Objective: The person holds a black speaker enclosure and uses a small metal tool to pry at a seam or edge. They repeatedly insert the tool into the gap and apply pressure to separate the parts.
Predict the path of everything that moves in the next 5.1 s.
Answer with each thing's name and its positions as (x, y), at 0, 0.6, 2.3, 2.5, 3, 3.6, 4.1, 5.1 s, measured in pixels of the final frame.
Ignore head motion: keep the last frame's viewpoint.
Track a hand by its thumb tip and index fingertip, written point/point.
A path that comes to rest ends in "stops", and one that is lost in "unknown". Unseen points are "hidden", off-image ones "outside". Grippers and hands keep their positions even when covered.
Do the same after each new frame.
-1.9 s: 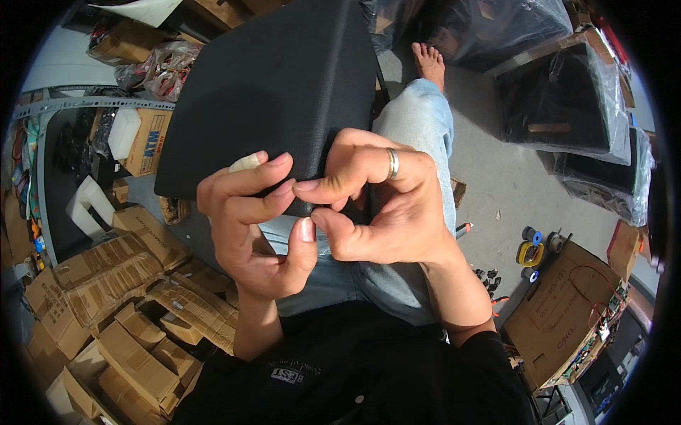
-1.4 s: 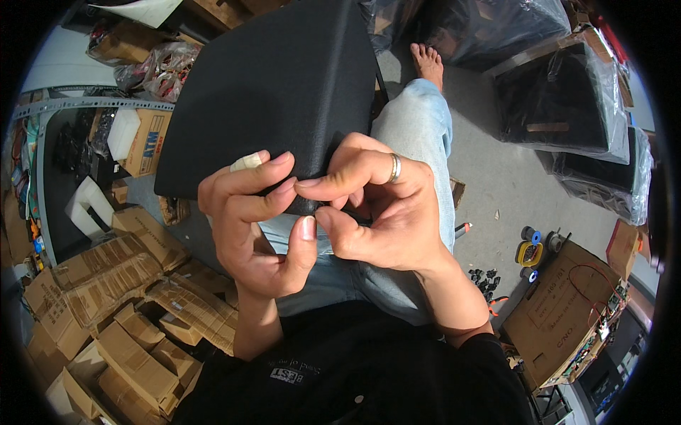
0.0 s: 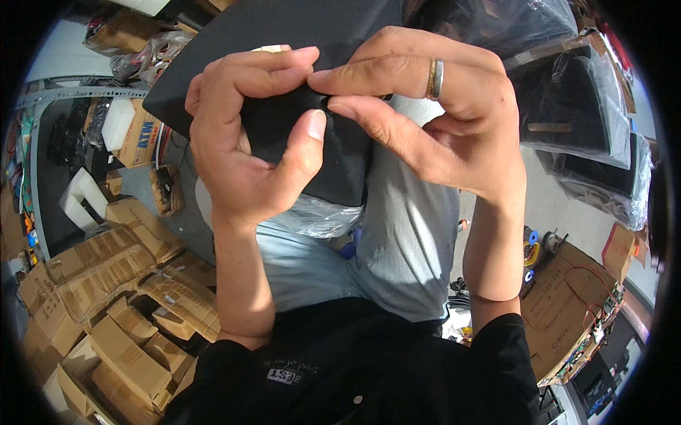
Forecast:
left hand: (310, 119)/(301, 75) (308, 121)/(295, 82) (311, 132)/(290, 94) (310, 132)/(291, 93) (308, 135)/(289, 95) (308, 134)/(290, 96) (308, 138)/(290, 100) (308, 143)/(289, 106)
right hand: (351, 110)/(337, 86) (344, 107)/(330, 87) (333, 119)/(324, 105) (332, 116)/(323, 102) (329, 121)/(325, 108) (334, 120)/(326, 107) (335, 119)/(325, 108) (328, 125)/(314, 91)

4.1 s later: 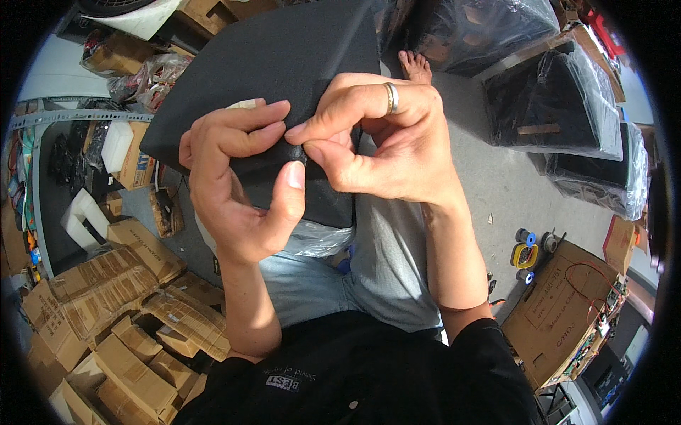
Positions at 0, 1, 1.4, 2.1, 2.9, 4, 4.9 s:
black speaker enclosure: (277, 87) (277, 88) (276, 88) (272, 88) (261, 96) (257, 116) (264, 125)
left hand: (293, 166)/(275, 134) (294, 171)/(273, 139) (293, 174)/(274, 143) (294, 174)/(276, 137) (281, 204)/(278, 179) (280, 225)/(274, 218) (277, 230)/(278, 213)
right hand: (316, 149)/(305, 140) (310, 154)/(295, 124) (305, 155)/(296, 130) (302, 140)/(299, 129) (315, 168)/(300, 139) (302, 179)/(288, 162) (310, 218)/(312, 205)

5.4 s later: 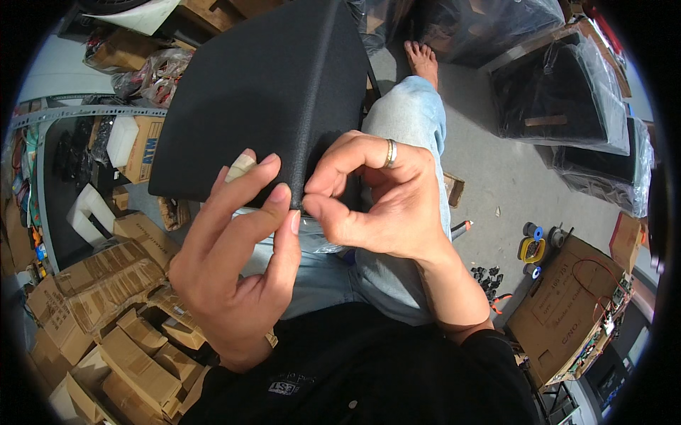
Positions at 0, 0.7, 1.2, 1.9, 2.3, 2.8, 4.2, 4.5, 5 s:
black speaker enclosure: (267, 109) (269, 111) (273, 113) (272, 116) (272, 116) (278, 116) stops
left hand: (280, 216)/(281, 198) (284, 218)/(284, 197) (288, 217)/(287, 203) (286, 218)/(287, 201) (287, 217)/(284, 205) (280, 214)/(279, 199) (295, 221)/(289, 201) stops
right hand: (311, 210)/(313, 186) (311, 205)/(317, 195) (316, 209)/(322, 197) (317, 211)/(326, 201) (317, 210)/(324, 198) (491, 161)/(481, 167) (316, 220)/(324, 207) (317, 220)/(327, 210) (324, 221)/(328, 205)

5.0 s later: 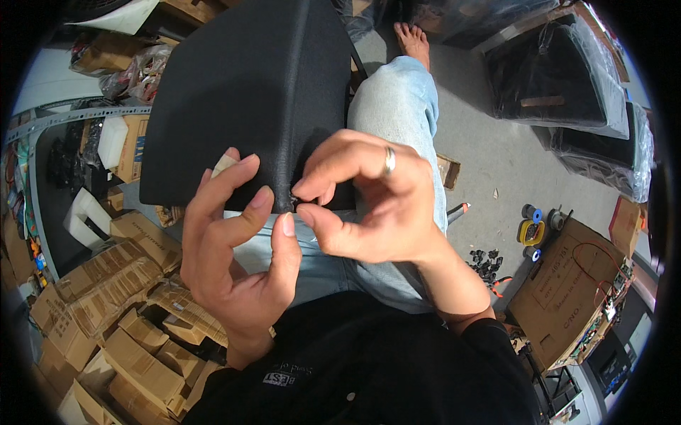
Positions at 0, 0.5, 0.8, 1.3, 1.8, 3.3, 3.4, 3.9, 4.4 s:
black speaker enclosure: (252, 107) (243, 113) (238, 115) (238, 115) (243, 114) (257, 103) stops
left hand: (280, 213)/(267, 197) (288, 211)/(280, 193) (290, 212)/(281, 194) (292, 210)/(284, 194) (293, 214)/(284, 196) (287, 216)/(272, 201) (285, 218)/(273, 202) stops
right hand: (306, 211)/(309, 193) (319, 217)/(322, 207) (319, 215)/(319, 208) (313, 206)/(322, 207) (318, 200)/(330, 200) (321, 214)/(321, 202) (320, 217)/(320, 205) (323, 210)/(322, 208) (317, 210)/(316, 203)

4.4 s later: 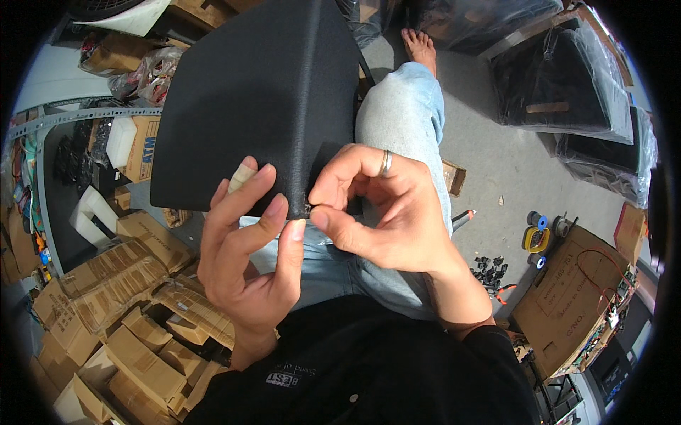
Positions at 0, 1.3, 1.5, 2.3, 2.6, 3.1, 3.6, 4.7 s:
right hand: (323, 213)/(322, 206) (314, 210)/(334, 212) (324, 214)/(337, 209) (311, 216)/(329, 213) (310, 208)/(335, 209) (462, 137)/(458, 152) (456, 157)/(456, 154) (316, 216)/(321, 205)

